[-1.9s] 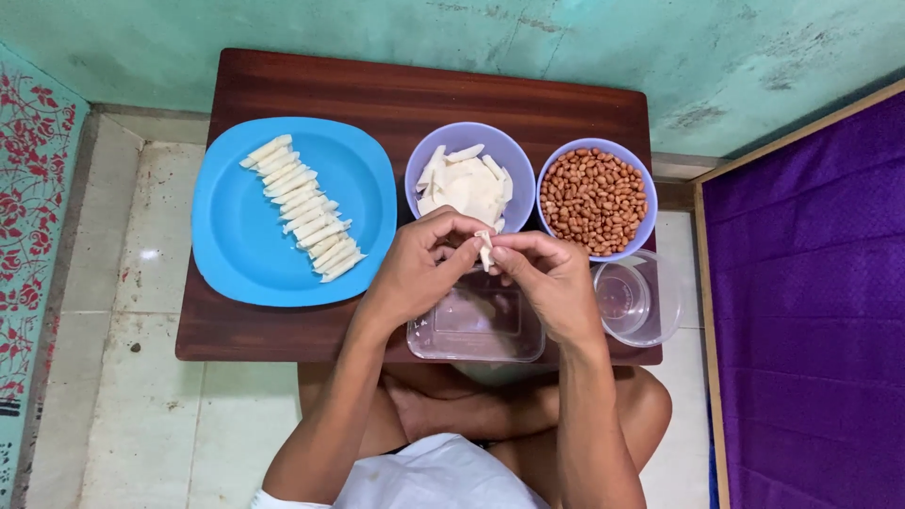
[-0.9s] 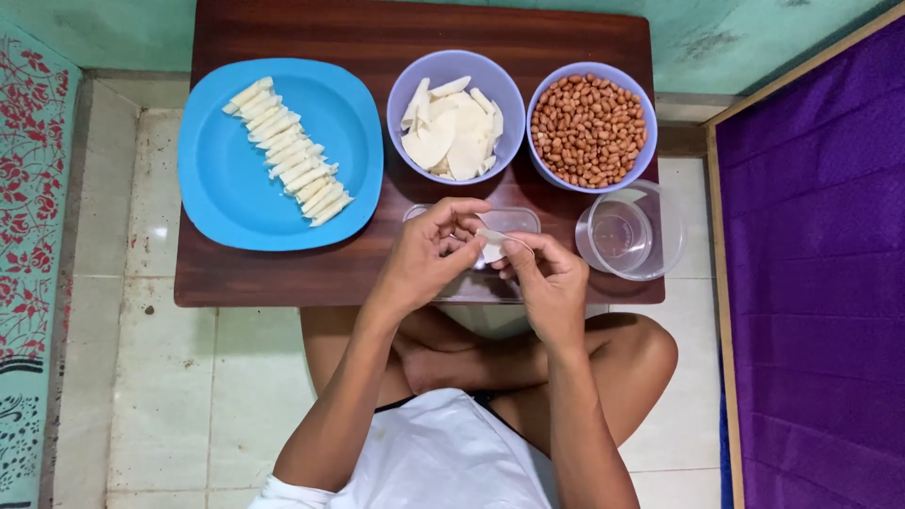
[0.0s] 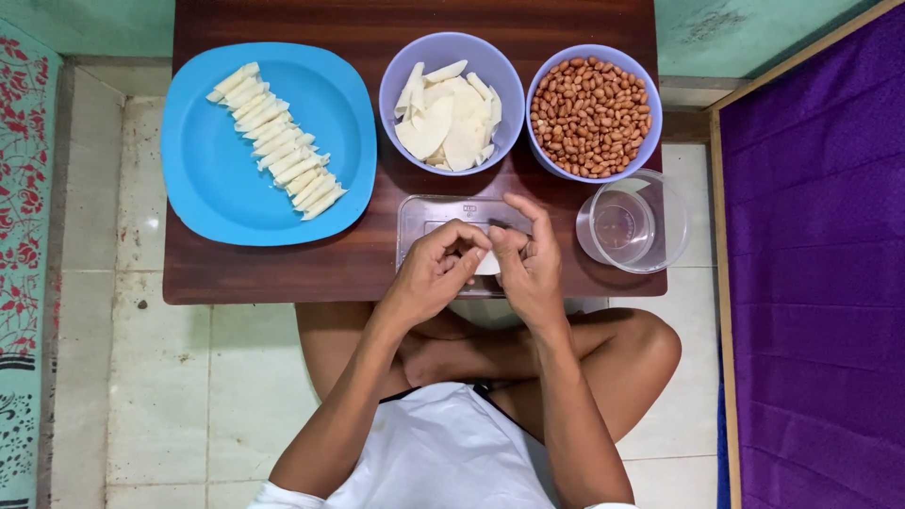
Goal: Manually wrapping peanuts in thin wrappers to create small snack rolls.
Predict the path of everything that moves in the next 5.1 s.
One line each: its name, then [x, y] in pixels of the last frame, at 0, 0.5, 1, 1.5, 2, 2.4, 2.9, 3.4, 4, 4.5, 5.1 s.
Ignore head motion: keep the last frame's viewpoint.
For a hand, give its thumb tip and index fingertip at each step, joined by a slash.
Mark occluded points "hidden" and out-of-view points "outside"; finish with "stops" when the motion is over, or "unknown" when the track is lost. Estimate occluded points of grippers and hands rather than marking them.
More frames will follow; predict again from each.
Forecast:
thin white wrapper: [486, 262] [477, 239] [476, 228] [476, 231] [478, 231] [483, 230] [488, 228] [474, 255] [473, 257] [477, 246] [482, 250]
left hand: [479, 257]/[485, 249] [462, 241]/[445, 182] [457, 228]/[468, 227] [472, 236]/[469, 215] [478, 240]/[474, 222] [468, 235]/[470, 220] [478, 243]/[477, 230] [467, 236]/[475, 239] [471, 231]/[476, 212] [450, 243]/[446, 219] [460, 230]/[470, 218]
right hand: [498, 233]/[508, 197] [477, 251]/[486, 222] [491, 230]/[487, 219] [494, 237]/[498, 220] [494, 230]/[503, 207] [496, 228]/[507, 207] [500, 228]/[507, 211] [492, 254]/[502, 244] [489, 271]/[491, 256] [495, 255]/[490, 245] [509, 249]/[502, 244]

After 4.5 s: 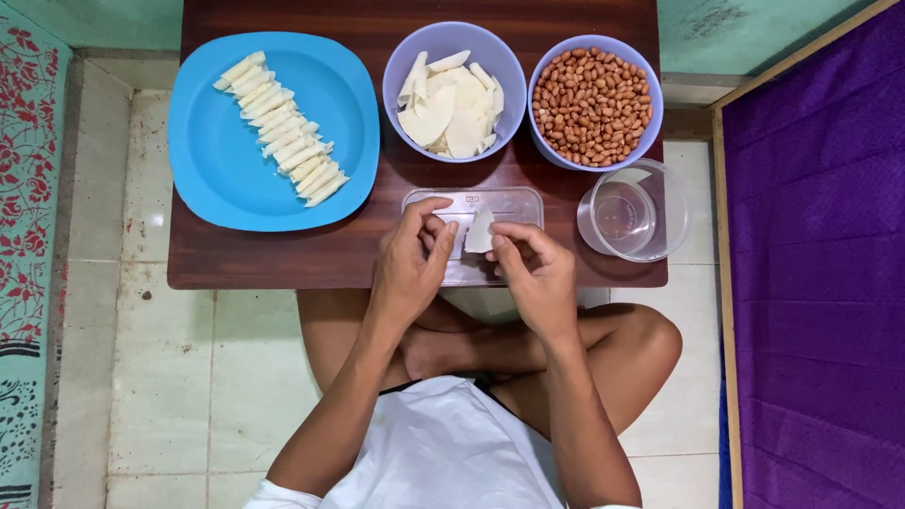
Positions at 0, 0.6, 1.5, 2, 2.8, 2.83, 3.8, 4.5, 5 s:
left hand: [453, 228]/[448, 205] [463, 213]/[472, 201] [573, 80]/[587, 67] [579, 73]/[593, 62] [581, 78]/[596, 69] [581, 78]/[596, 68] [585, 82]/[597, 70] [583, 86]/[597, 73] [462, 225]/[472, 209]
right hand: [498, 241]/[493, 231] [512, 233]/[505, 228] [579, 109]/[573, 93] [595, 154]/[594, 93] [599, 147]/[592, 132] [604, 142]/[595, 126] [587, 131]/[581, 125] [613, 105]/[605, 100] [501, 222]/[491, 214]

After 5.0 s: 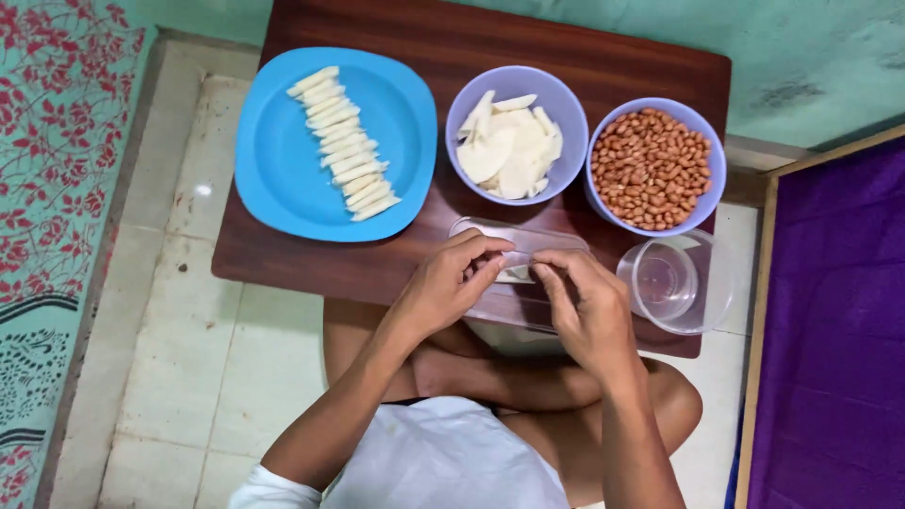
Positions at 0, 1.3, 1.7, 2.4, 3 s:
left hand: [500, 263]/[513, 249] [509, 265]/[522, 255] [510, 268]/[523, 254] [512, 280]/[514, 277] [515, 275]/[510, 277]
right hand: [540, 268]/[531, 259] [527, 274]/[521, 267] stops

